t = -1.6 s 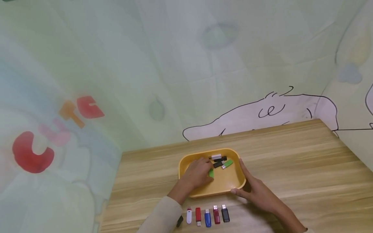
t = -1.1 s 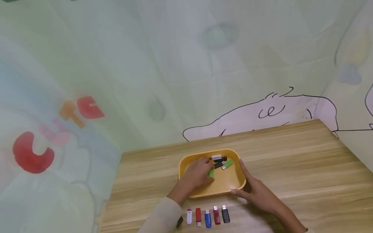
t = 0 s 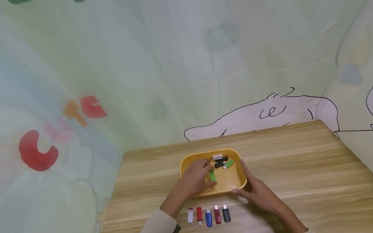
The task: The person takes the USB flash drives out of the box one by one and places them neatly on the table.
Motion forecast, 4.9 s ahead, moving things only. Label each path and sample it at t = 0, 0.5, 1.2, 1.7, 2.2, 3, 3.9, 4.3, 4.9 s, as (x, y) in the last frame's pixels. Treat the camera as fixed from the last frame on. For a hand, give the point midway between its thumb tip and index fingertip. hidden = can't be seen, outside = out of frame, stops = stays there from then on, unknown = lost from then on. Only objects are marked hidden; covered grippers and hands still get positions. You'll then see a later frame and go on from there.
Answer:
light green USB flash drive: (213, 176) (216, 182) (222, 194) (226, 202) (231, 208) (238, 213) (239, 214) stops
left hand: (208, 175) (212, 181) (218, 193) (222, 200) (227, 206) (233, 211) (235, 215) stops

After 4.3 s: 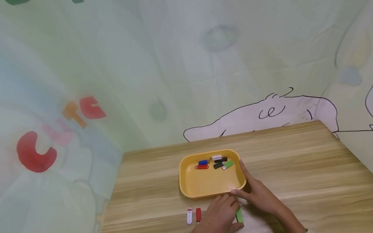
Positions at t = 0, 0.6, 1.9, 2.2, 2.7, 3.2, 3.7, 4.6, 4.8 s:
left hand: (235, 216) (235, 217) (225, 200) (217, 189) (208, 179) (202, 172) (198, 169) stops

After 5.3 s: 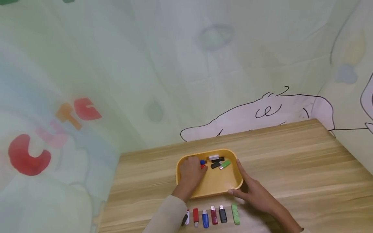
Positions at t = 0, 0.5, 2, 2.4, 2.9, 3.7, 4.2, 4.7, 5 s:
red USB flash drive: (203, 167) (202, 167) (194, 172) (191, 173) (188, 177) (182, 187) (181, 199) (180, 207) (179, 214)
left hand: (196, 168) (196, 167) (188, 170) (186, 172) (184, 175) (179, 186) (178, 197) (177, 206) (176, 213)

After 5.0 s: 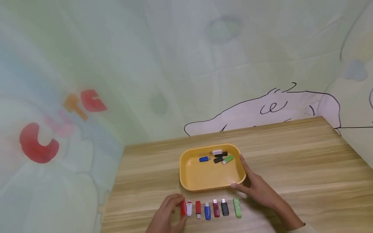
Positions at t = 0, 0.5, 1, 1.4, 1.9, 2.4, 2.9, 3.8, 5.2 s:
red USB flash drive: (183, 208) (186, 220) (187, 226) stops
left hand: (180, 206) (184, 219) (184, 226) (185, 227) (185, 229) (186, 230) (186, 230) (180, 221) (183, 187)

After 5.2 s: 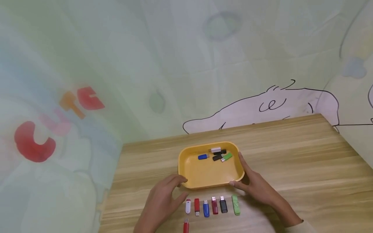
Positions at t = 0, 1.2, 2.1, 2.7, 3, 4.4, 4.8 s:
left hand: (182, 185) (194, 164) (200, 154) (207, 152) (209, 152) stops

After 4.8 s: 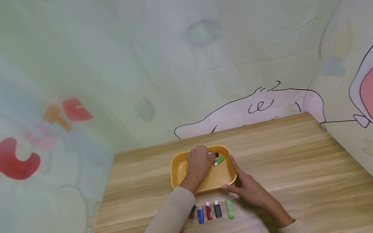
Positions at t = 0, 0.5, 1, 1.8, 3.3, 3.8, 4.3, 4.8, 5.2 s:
white USB flash drive: (210, 153) (207, 158) (205, 160) (200, 166) (190, 179) (189, 185) (190, 194) (190, 203) (191, 210)
left hand: (202, 156) (198, 155) (197, 159) (196, 164) (187, 177) (186, 183) (187, 191) (188, 201) (188, 208)

